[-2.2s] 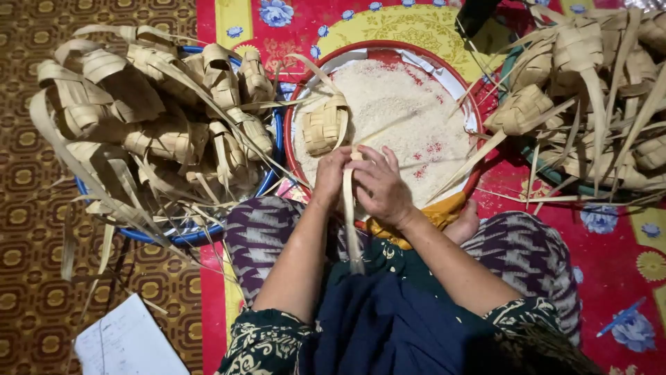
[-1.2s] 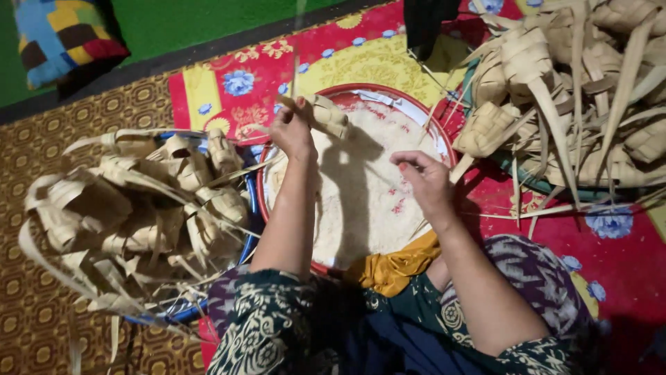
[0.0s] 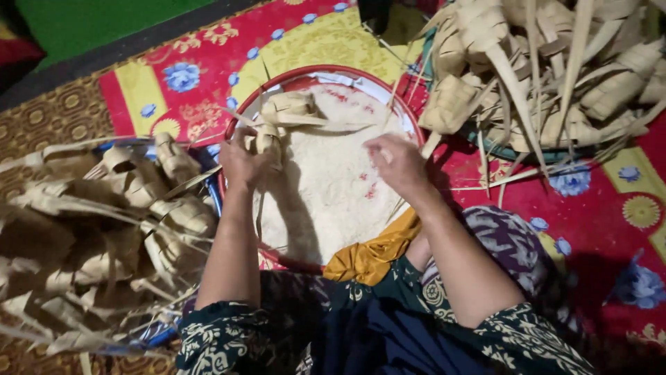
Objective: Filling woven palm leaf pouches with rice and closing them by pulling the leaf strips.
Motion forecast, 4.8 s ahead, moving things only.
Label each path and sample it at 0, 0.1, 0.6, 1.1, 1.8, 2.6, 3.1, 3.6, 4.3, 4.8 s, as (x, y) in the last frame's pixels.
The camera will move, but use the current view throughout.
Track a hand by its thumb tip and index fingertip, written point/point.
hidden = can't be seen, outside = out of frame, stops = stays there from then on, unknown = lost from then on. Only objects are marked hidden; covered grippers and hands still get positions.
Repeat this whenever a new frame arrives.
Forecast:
woven palm leaf pouch: (447, 105) (447, 105) (431, 106) (317, 209) (324, 210) (321, 218) (316, 229) (315, 220) (303, 214) (290, 198)
left hand: (272, 150)/(254, 134) (270, 139)/(252, 125) (314, 170)/(284, 144) (333, 223)/(302, 186) (341, 226)/(309, 192) (338, 235)/(302, 188) (320, 230)/(302, 195) (332, 229)/(302, 197) (327, 227)/(299, 186) (308, 211)/(276, 174)
right hand: (372, 153)/(362, 145) (406, 126)/(401, 118) (439, 116)/(445, 97) (317, 214)/(306, 187) (323, 192)/(325, 185) (318, 213)/(324, 210) (320, 239)/(324, 235) (328, 221)/(330, 218) (304, 205)/(302, 192) (336, 166)/(344, 141)

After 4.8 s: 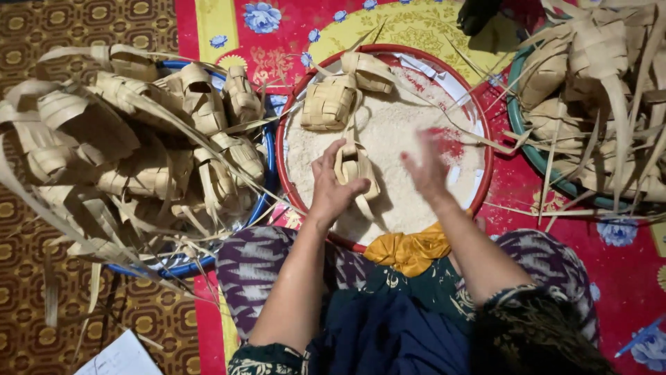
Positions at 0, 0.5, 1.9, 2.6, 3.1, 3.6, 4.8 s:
woven palm leaf pouch: (355, 171) (349, 158) (362, 167) (360, 167) stops
left hand: (371, 189)/(347, 143) (364, 173)/(335, 130) (379, 186)/(344, 136) (379, 181)/(357, 141) (382, 193)/(370, 145) (386, 201)/(363, 141) (381, 190)/(361, 144)
right hand: (399, 153)/(413, 132) (420, 114)/(437, 94) (413, 164)/(401, 160) (372, 135)/(372, 124) (362, 153)/(362, 148) (397, 141)/(391, 135) (370, 177)/(368, 153)

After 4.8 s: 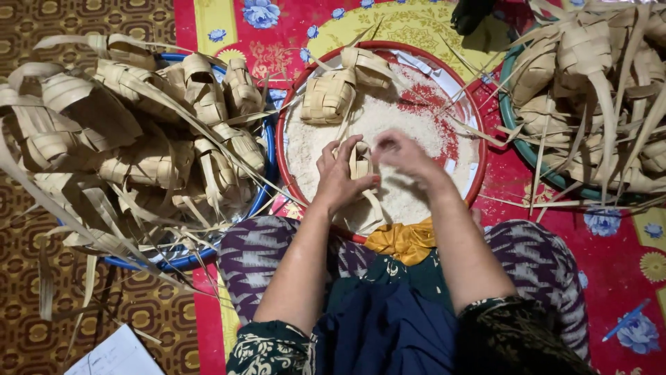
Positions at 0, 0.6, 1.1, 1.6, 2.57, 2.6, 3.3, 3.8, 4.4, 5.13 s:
right hand: (371, 169)/(369, 146) (399, 140)/(391, 137) (394, 93)/(384, 97) (365, 151)/(364, 145) (421, 81)/(400, 88) (422, 76)/(401, 86) (380, 119)/(376, 118) (408, 83)/(393, 93) (409, 145)/(413, 168) (413, 79)/(400, 92)

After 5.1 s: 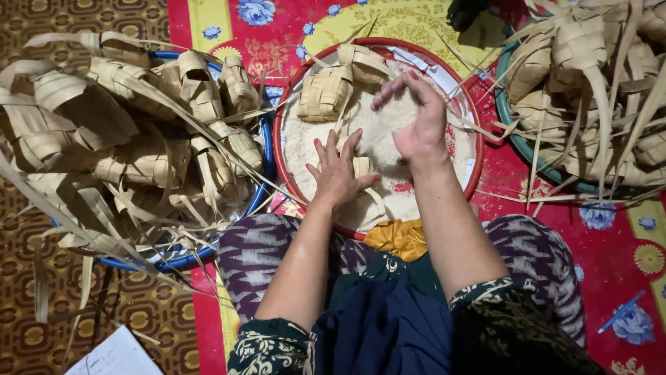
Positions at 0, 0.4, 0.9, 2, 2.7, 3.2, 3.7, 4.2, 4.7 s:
right hand: (413, 74)/(400, 87) (442, 73)/(414, 75) (402, 132)/(386, 129) (389, 132)/(378, 140) (405, 74)/(390, 83) (393, 133)/(381, 140) (430, 49)/(403, 66) (386, 131)/(373, 130) (419, 81)/(401, 88)

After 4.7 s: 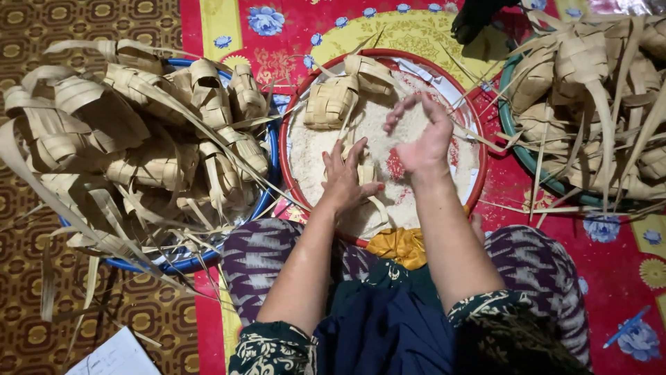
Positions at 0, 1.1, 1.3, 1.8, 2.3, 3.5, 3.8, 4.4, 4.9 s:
left hand: (386, 188)/(366, 139) (386, 186)/(366, 139) (387, 189)/(369, 140) (386, 190)/(367, 141) (386, 192)/(367, 141) (387, 192)/(368, 139) (387, 191)/(364, 139) (386, 190)/(359, 139) (383, 195)/(349, 147)
right hand: (426, 94)/(408, 100) (356, 145)/(356, 135) (376, 167)/(374, 167) (402, 156)/(391, 151) (426, 91)/(410, 97) (415, 102)/(400, 114) (427, 101)/(407, 103) (404, 124)/(392, 128) (357, 174)/(357, 182)

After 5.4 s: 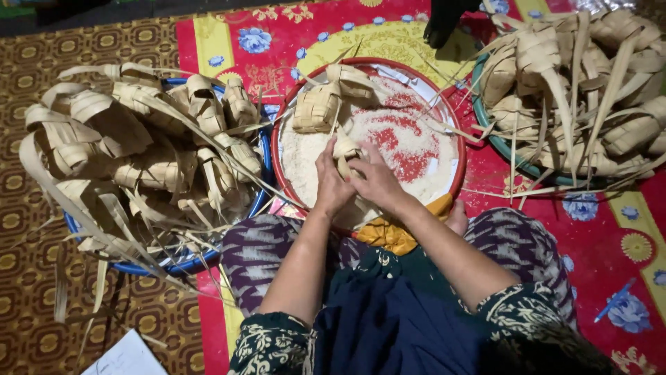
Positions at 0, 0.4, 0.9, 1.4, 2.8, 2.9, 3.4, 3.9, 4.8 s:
woven palm leaf pouch: (349, 157) (352, 161) (341, 164) (348, 164) (356, 163) (355, 163) (374, 154) (367, 160) (363, 164)
left hand: (366, 185)/(334, 138) (371, 190)/(337, 147) (351, 185)/(328, 153) (369, 185)/(335, 146) (371, 193)/(343, 150) (370, 194)/(341, 149) (346, 150)/(323, 129) (346, 151)/(338, 143) (385, 197)/(355, 139)
right hand: (349, 179)/(346, 167) (394, 188)/(393, 178) (367, 203)/(369, 187) (360, 137)/(351, 129) (358, 169)/(370, 144) (353, 181)/(362, 154) (386, 156)/(388, 140) (379, 149)/(368, 161) (372, 163)/(366, 133)

